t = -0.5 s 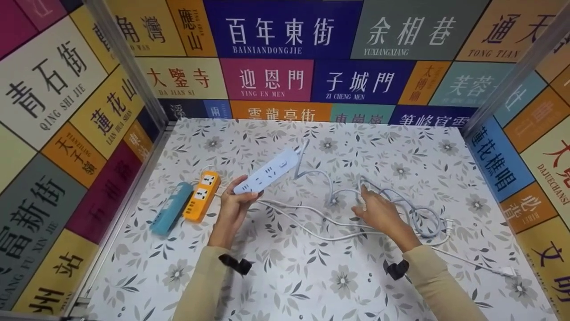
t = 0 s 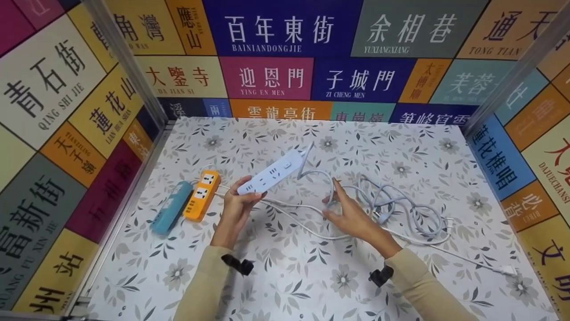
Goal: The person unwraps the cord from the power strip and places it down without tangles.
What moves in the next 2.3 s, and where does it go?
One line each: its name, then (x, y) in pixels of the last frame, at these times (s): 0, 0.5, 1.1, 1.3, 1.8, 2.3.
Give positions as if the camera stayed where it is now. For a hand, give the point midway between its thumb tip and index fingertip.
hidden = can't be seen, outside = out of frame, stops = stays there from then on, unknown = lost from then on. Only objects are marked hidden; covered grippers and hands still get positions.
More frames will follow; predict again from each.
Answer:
white power strip: (272, 173) (270, 174) (275, 184) (279, 187) (261, 174) (255, 174)
pale grey power strip cord: (370, 192) (370, 190) (379, 148) (393, 133) (390, 159) (371, 180)
left hand: (261, 183) (260, 183) (265, 188) (267, 190) (250, 179) (246, 177)
right hand: (336, 190) (342, 186) (382, 126) (400, 106) (396, 135) (368, 169)

